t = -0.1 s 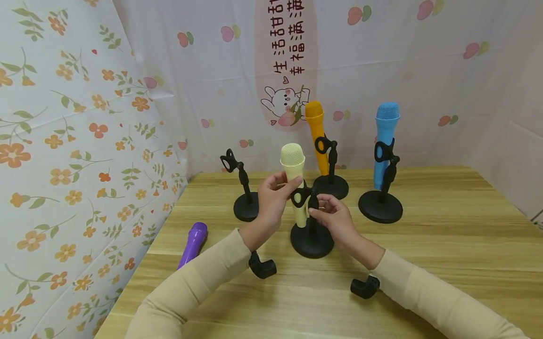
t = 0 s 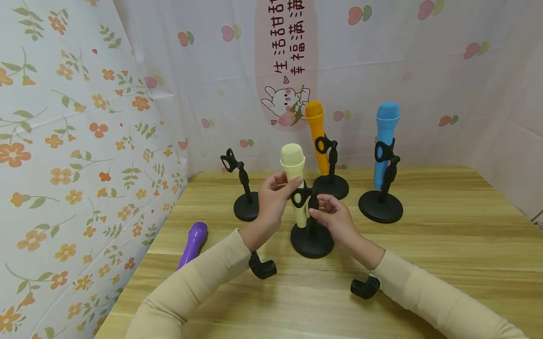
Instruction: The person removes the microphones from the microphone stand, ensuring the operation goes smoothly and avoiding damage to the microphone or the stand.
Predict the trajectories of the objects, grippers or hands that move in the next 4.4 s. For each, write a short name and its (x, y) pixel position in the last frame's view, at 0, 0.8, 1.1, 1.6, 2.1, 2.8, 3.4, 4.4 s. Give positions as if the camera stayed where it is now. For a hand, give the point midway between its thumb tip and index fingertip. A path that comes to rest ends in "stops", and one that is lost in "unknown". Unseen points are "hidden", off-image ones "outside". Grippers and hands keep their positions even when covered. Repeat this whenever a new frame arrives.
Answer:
left hand: (300, 177) (299, 178) (298, 177) (300, 178) (299, 177) (298, 176) (297, 172) (291, 168)

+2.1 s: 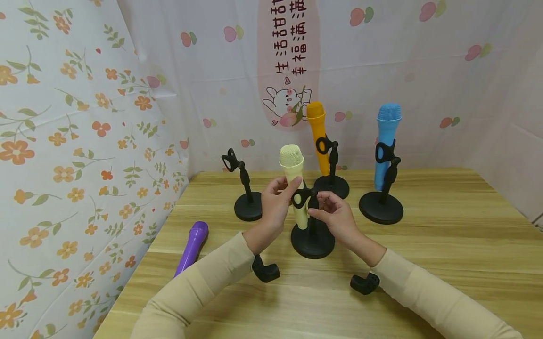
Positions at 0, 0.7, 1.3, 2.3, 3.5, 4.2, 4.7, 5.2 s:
cream microphone: (297, 186) (296, 185) (295, 181) (292, 178) (289, 174) (284, 172) (279, 171) (272, 169)
left hand: (300, 178) (299, 176) (297, 172) (292, 168) (285, 162) (280, 160) (274, 159) (268, 158)

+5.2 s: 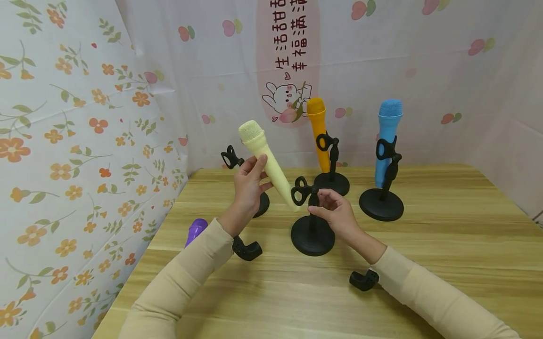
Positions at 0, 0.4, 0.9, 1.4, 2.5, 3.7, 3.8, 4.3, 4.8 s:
cream microphone: (272, 167) (270, 178) (270, 183) (266, 193) (259, 213) (238, 236) (236, 238) (231, 248) (227, 255)
black microphone stand: (313, 218) (313, 217) (313, 217) (313, 218) (313, 216) (302, 197) (301, 194) (294, 185) (291, 178)
left hand: (268, 155) (267, 156) (266, 161) (264, 170) (259, 188) (242, 210) (241, 212) (237, 221) (234, 229)
right hand: (315, 202) (315, 202) (315, 202) (315, 201) (315, 201) (304, 181) (303, 178) (295, 169) (292, 161)

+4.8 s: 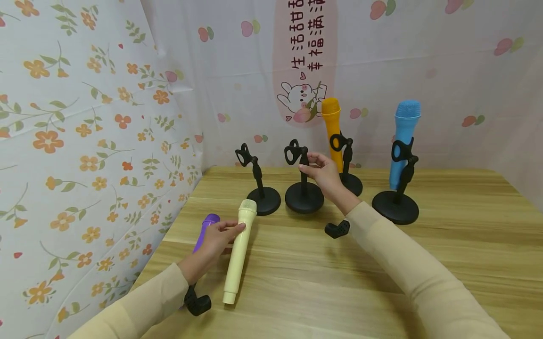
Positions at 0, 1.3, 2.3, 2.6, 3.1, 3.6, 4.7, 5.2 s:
cream microphone: (239, 250) (235, 260) stops
left hand: (246, 225) (243, 236) (240, 236) (240, 236) (240, 236) (240, 236) (239, 230) (239, 216)

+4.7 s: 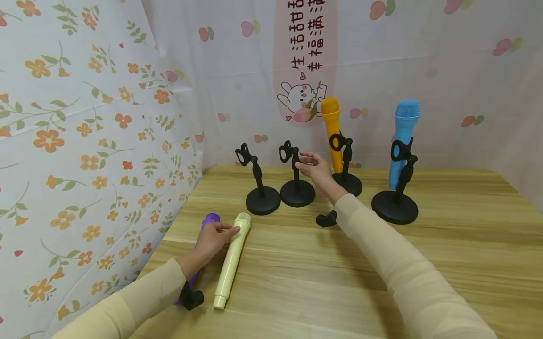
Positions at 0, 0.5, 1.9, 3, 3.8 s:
left hand: (239, 229) (239, 216) (285, 190) (321, 150) (331, 130)
right hand: (302, 158) (308, 161) (337, 169) (356, 162) (357, 154)

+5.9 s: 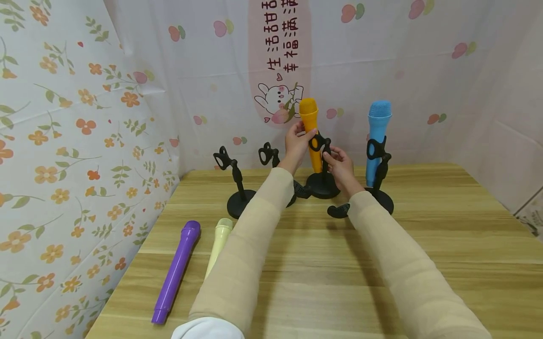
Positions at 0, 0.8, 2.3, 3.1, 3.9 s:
orange microphone: (313, 135) (312, 137) (311, 153) (315, 167) (317, 176)
black microphone stand: (325, 168) (326, 171) (327, 190) (332, 205) (333, 214)
left hand: (314, 123) (314, 125) (313, 141) (317, 155) (319, 164)
right hand: (329, 149) (330, 152) (332, 171) (336, 186) (337, 194)

